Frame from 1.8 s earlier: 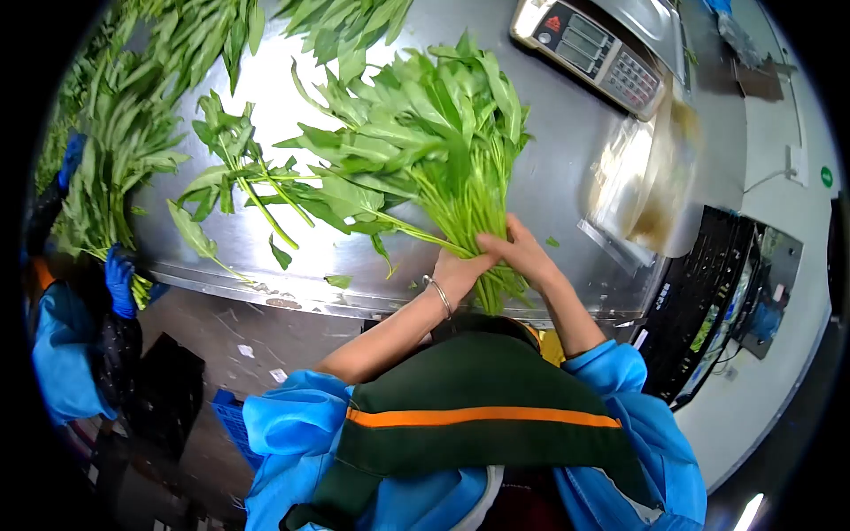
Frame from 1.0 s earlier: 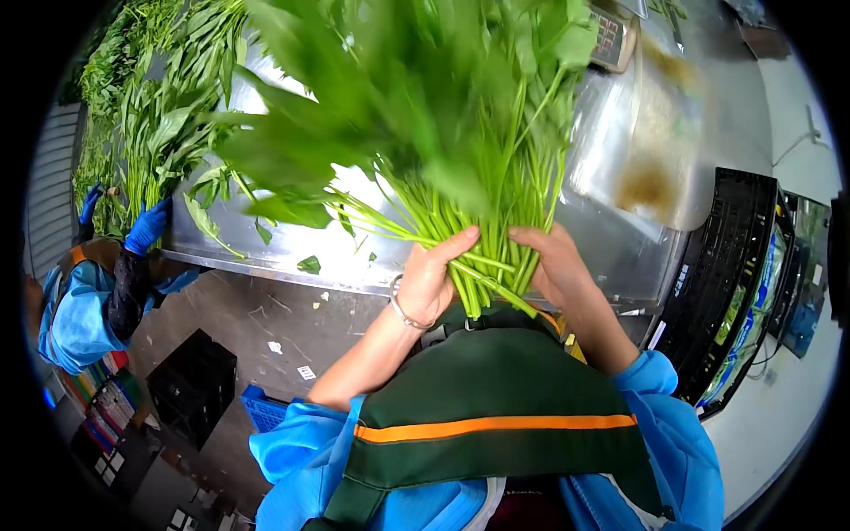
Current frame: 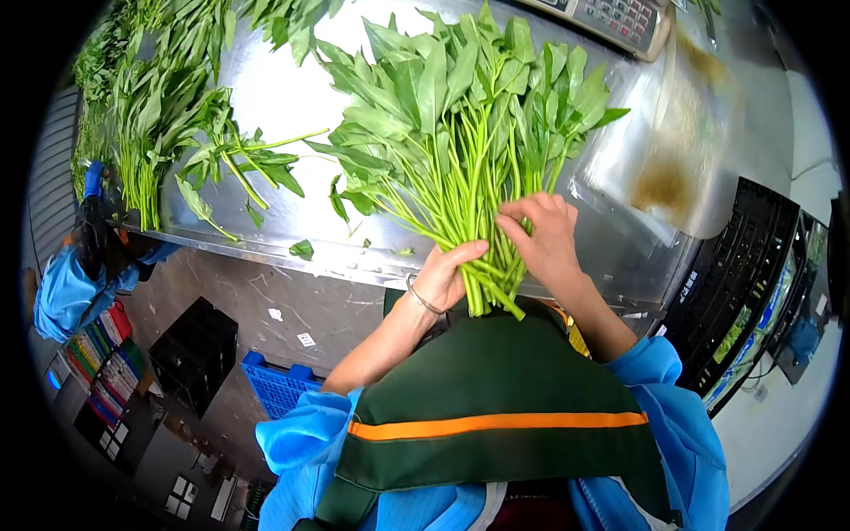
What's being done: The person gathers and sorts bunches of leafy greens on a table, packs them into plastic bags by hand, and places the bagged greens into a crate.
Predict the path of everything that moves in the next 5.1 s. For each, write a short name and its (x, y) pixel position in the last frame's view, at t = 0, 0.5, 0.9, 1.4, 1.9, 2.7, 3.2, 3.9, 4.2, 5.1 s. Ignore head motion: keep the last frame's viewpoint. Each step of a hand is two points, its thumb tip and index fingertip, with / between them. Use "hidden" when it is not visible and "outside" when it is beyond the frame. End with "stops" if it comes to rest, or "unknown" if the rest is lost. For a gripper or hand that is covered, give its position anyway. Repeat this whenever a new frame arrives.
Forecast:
bunch of water spinach: (465, 149) (466, 150) (471, 150) (470, 150) (465, 146) (463, 142) (449, 140) (440, 148) (449, 150) (448, 149)
left hand: (481, 244)/(485, 219) (467, 240)/(483, 222) (470, 242)/(484, 221) (470, 243)/(482, 221) (476, 230)/(482, 213) (473, 225)/(481, 210) (443, 220)/(479, 217) (468, 235)/(476, 215) (463, 226)/(475, 211) (465, 226)/(476, 215)
right hand: (506, 226)/(509, 209) (529, 215)/(531, 188) (541, 200)/(538, 188) (518, 216)/(509, 193) (512, 293)/(518, 294) (528, 318)/(526, 315) (464, 264)/(455, 260) (480, 218)/(475, 202) (494, 273)/(486, 263) (493, 258)/(481, 234)

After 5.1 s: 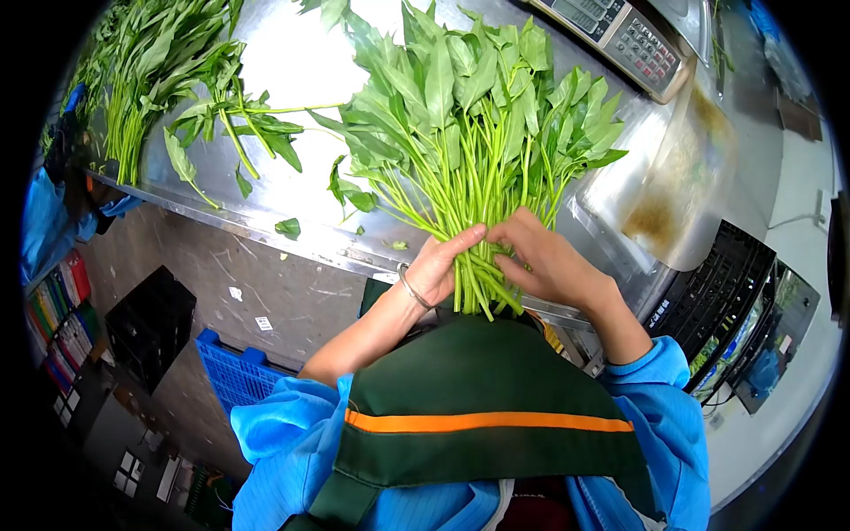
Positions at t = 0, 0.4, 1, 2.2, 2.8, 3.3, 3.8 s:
left hand: (477, 228)/(485, 218) (481, 230)/(484, 214) (478, 229)/(485, 218) (491, 241)/(487, 211) (498, 238)/(499, 214) (494, 239)/(494, 214) (490, 234)/(493, 215)
right hand: (503, 263)/(496, 238) (511, 285)/(512, 278) (547, 241)/(542, 239) (532, 220)/(521, 203) (541, 217)/(521, 209) (542, 232)/(557, 209) (526, 235)/(536, 226)

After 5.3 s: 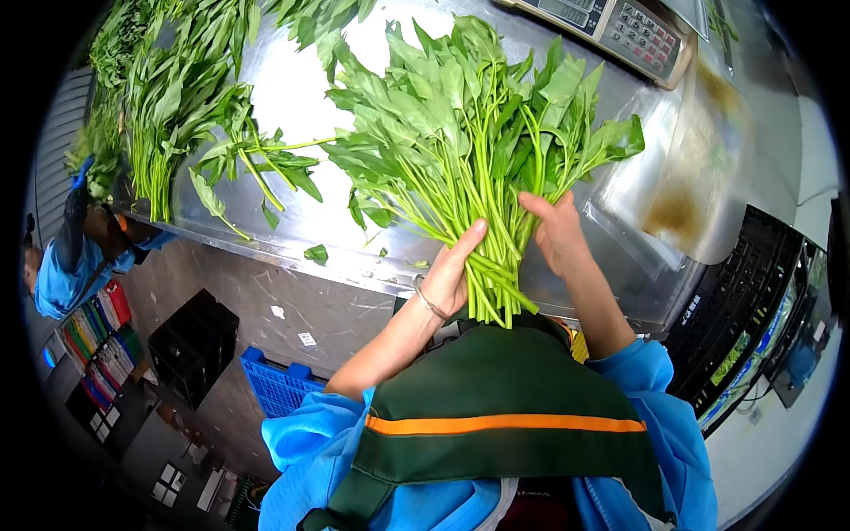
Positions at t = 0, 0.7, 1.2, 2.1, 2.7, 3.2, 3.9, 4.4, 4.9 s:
bunch of water spinach: (471, 159) (496, 173) (496, 177) (499, 171) hidden outside stops
large bunch of water spinach: (166, 122) (166, 122) (166, 122) (166, 122) (166, 122) (166, 122) (166, 122) (174, 123) (184, 122)
loose leafy sprigs: (255, 157) (255, 157) (255, 157) (255, 157) (255, 157) (255, 157) (191, 89) hidden hidden
left hand: (485, 229)/(498, 220) (516, 233)/(515, 211) (503, 256)/(507, 245) (497, 250)/(491, 232) unknown
right hand: (526, 194)/(544, 178) (530, 230)/(523, 216) (534, 247)/(528, 236) (507, 280)/(543, 223) unknown

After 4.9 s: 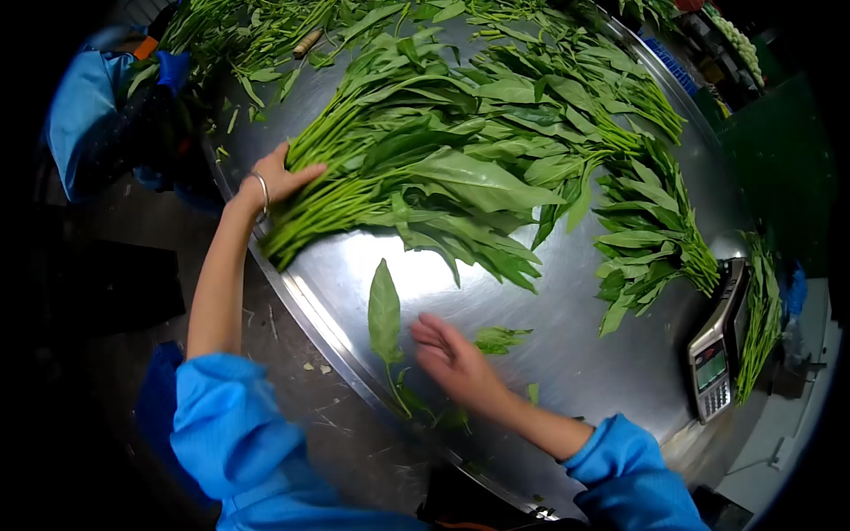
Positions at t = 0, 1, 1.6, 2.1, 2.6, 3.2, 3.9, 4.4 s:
large bunch of water spinach: (392, 166) (697, 456) (518, 296) outside (505, 250) (481, 312) (467, 327) (472, 325)
left hand: (321, 167)/(286, 147) outside/(638, 500) (588, 510)/(567, 455) outside (420, 398)/(379, 317) (523, 422)/(495, 404) (477, 438)/(469, 424) (493, 440)/(475, 426)
right hand: (420, 357)/(422, 317) (658, 518)/(638, 501) (612, 475)/(528, 428) outside (352, 256)/(352, 237) (573, 381)/(591, 352) (562, 393)/(564, 381) (524, 401)/(546, 359)

